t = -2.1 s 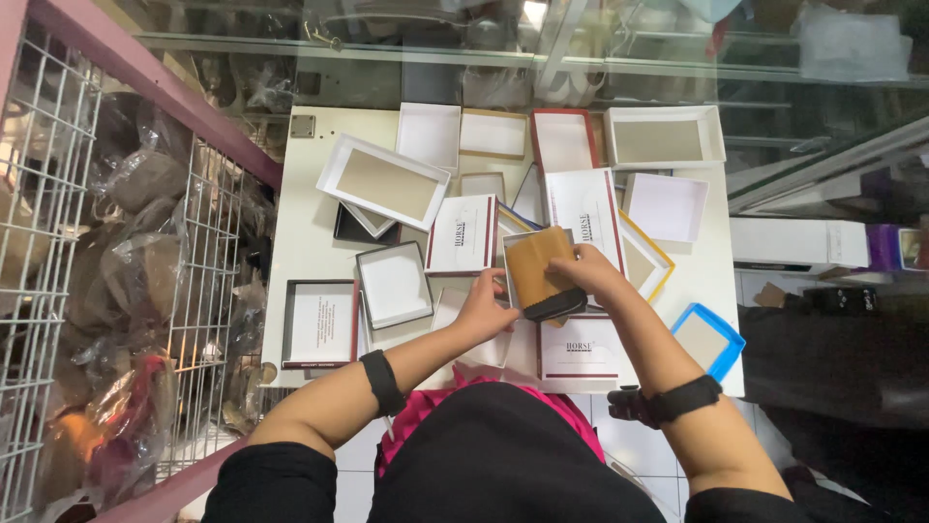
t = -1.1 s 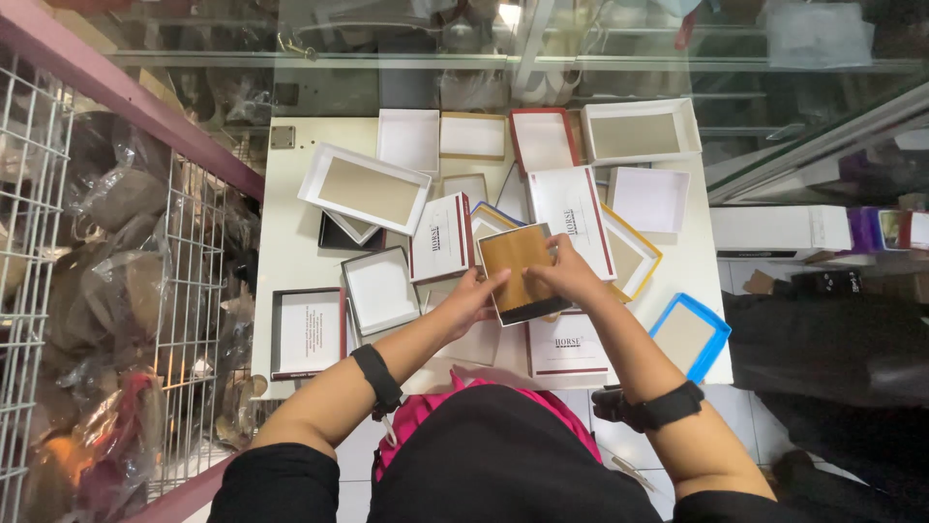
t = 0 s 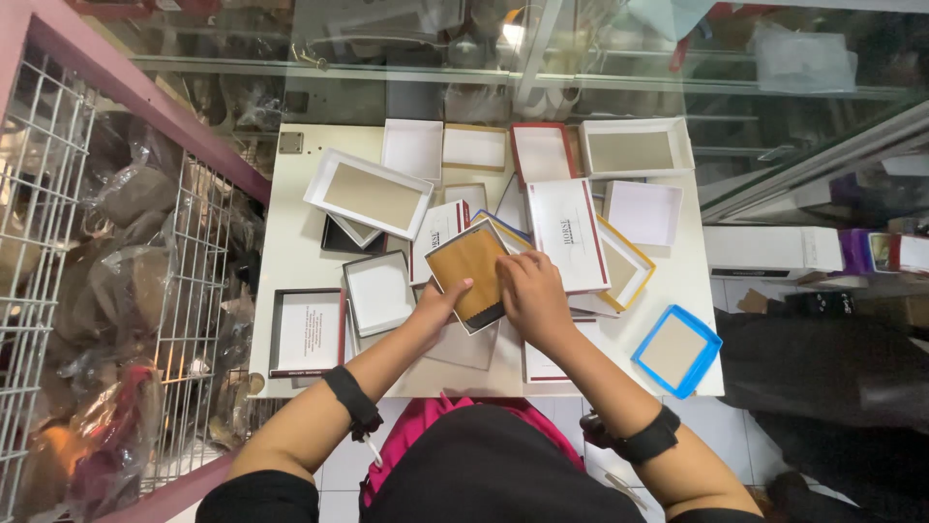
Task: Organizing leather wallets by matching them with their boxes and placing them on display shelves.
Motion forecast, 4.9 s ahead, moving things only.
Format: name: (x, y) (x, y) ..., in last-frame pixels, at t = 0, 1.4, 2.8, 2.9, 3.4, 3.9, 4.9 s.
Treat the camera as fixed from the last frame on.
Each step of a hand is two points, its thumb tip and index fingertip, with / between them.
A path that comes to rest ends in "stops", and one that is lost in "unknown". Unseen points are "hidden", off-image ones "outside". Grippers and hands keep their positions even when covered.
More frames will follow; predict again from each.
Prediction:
tan leather wallet: (470, 275) (407, 278) hidden hidden hidden hidden hidden
small white box base: (472, 279) (408, 282) hidden hidden hidden hidden hidden
white and maroon HORSE box lid: (438, 235) (438, 235) (454, 247) (452, 250) (464, 331) (468, 371) (781, 403)
left hand: (468, 280)/(460, 268) (356, 253)/(394, 248) (440, 249)/(433, 214) (437, 252)/(431, 216) (451, 322)/(457, 268) (439, 391)/(470, 315) (704, 358)/(697, 330)
right hand: (506, 288)/(500, 260) (492, 258)/(475, 230) (510, 313)/(478, 291) (516, 310)/(479, 292) (515, 287)/(516, 241) (496, 342)/(496, 317) (819, 409)/(787, 378)

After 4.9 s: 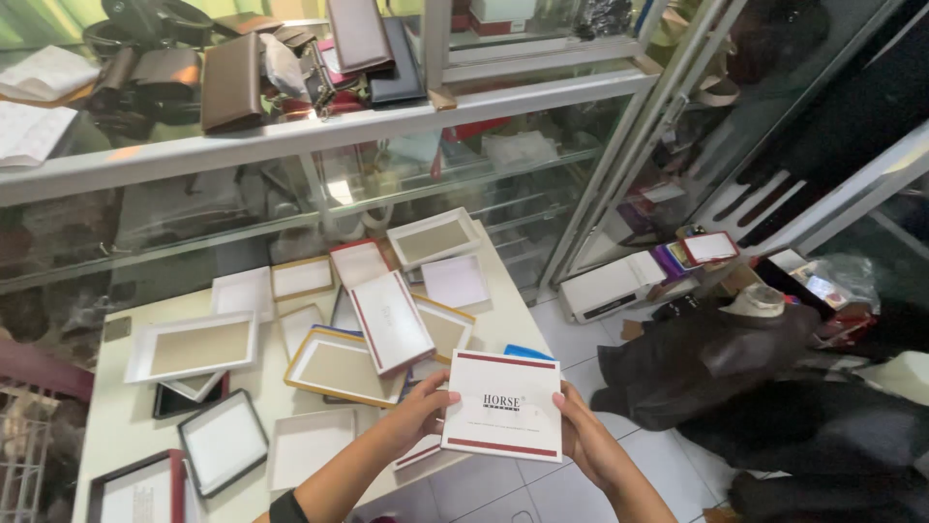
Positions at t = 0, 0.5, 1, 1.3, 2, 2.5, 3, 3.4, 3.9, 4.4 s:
white and maroon HORSE box lid: (504, 405) (590, 378) (618, 320) (669, 273) (725, 156) (691, 65) outside outside outside outside
left hand: (456, 396)/(463, 375) (576, 359)/(555, 343) (592, 277)/(591, 290) (637, 237)/(636, 252) (703, 145)/(681, 146) (648, 39)/(650, 53) outside outside outside outside
right hand: (554, 397)/(546, 383) (641, 362)/(631, 359) (697, 349)/(716, 263) (722, 300)/(714, 266) (759, 186)/(750, 164) (740, 85)/(742, 42) outside outside outside outside

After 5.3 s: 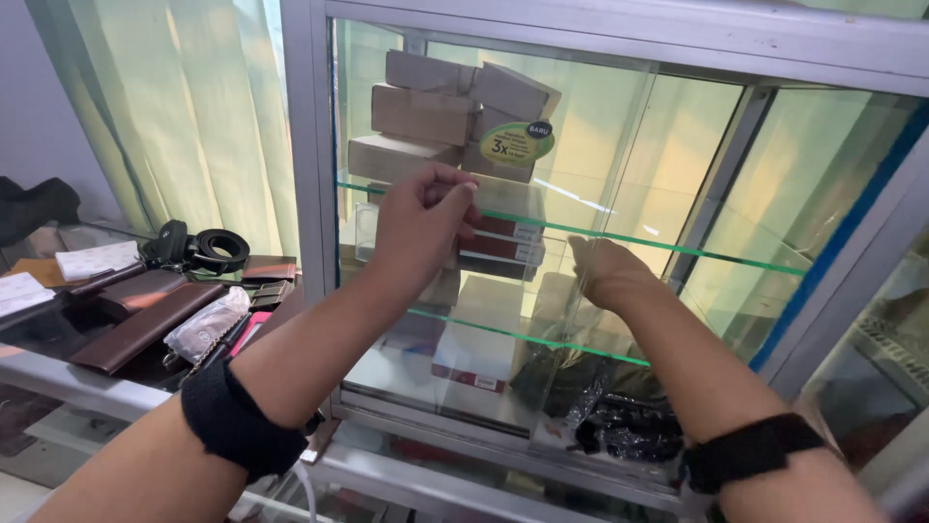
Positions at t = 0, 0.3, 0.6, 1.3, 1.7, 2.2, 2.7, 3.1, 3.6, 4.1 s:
left hand: (468, 189)/(473, 188) (480, 185)/(474, 158) (456, 228)/(414, 117) outside unknown
right hand: (573, 260)/(576, 237) (574, 293)/(589, 299) (507, 250)/(542, 138) outside outside outside outside outside outside outside

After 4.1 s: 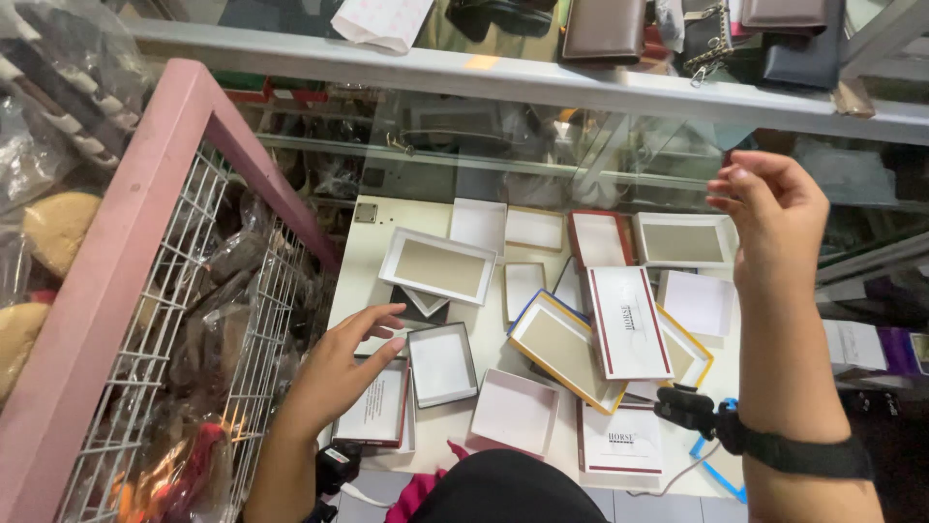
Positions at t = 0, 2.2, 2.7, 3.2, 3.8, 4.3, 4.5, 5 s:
right hand: (738, 170)/(738, 160) outside outside outside outside outside outside outside

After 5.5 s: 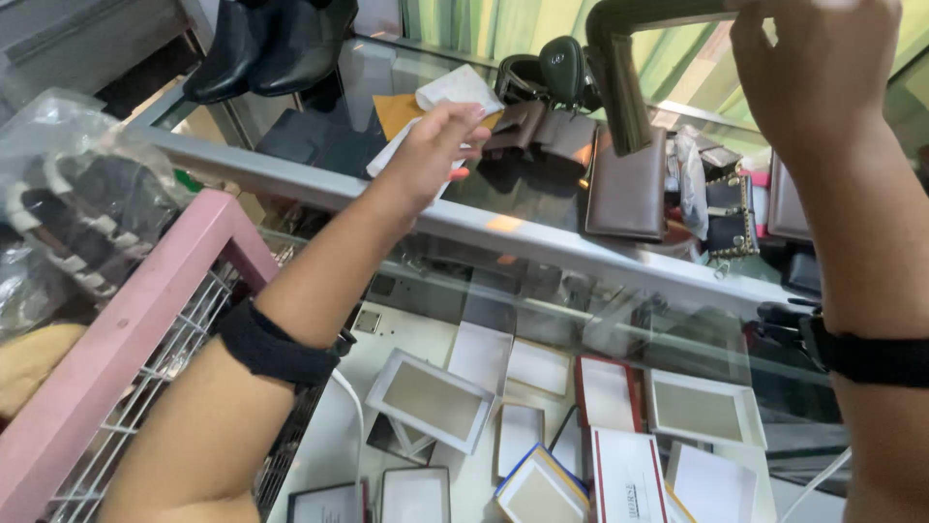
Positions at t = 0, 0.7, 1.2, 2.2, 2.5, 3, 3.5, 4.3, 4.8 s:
dark brown bifold wallet: (627, 58) outside outside (359, 459) (416, 512) outside outside outside outside
white wrapping paper with pink print: (392, 157) (392, 157) (392, 157) (392, 157) (487, 312) outside outside outside outside
left hand: (470, 114)/(478, 111) (413, 477)/(428, 446) outside/(392, 513) (339, 436)/(335, 369) (387, 477)/(389, 410) outside outside outside outside
right hand: (793, 29)/(779, 27) outside outside (466, 250)/(467, 204) (541, 328)/(553, 299) outside outside outside/(605, 522) outside/(601, 512)

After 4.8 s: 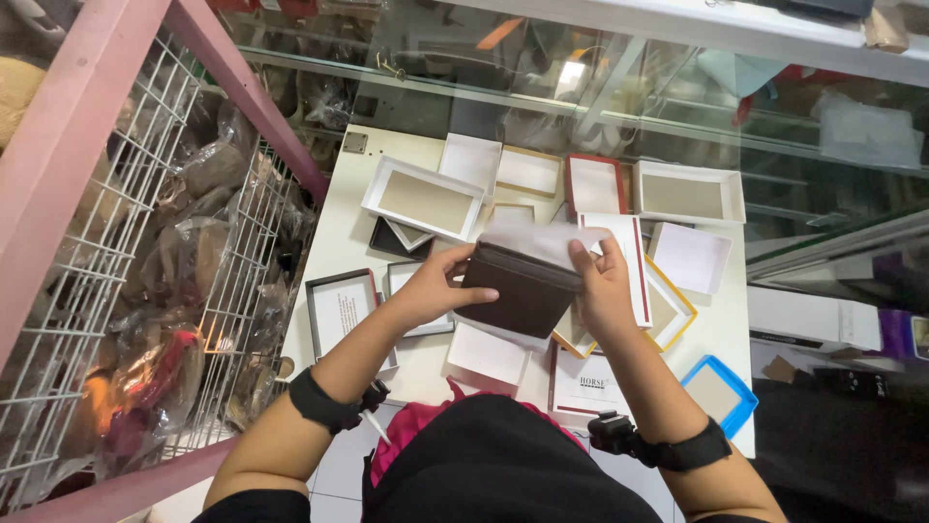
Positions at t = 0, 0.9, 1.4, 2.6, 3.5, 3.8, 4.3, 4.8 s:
dark brown bifold wallet: (518, 289) (527, 252) (543, 245) (538, 245) (539, 250) (539, 252) (525, 266) (537, 245)
white wrapping paper with pink print: (540, 243) (527, 268) (534, 259) (534, 279) (508, 293) (526, 293) (525, 284) (541, 282)
left hand: (492, 299)/(496, 257) (492, 278)/(492, 268) (483, 334)/(494, 301) (496, 319)/(500, 271) (459, 252)/(501, 261) (481, 284)/(485, 229) (493, 287)/(498, 245) (490, 315)/(504, 247)
right hand: (577, 242)/(578, 230) (563, 260)/(558, 233) (584, 246)/(570, 232) (557, 274)/(580, 239) (542, 302)/(549, 289) (555, 280)/(579, 238) (569, 269)/(565, 250) (572, 255)/(572, 244)

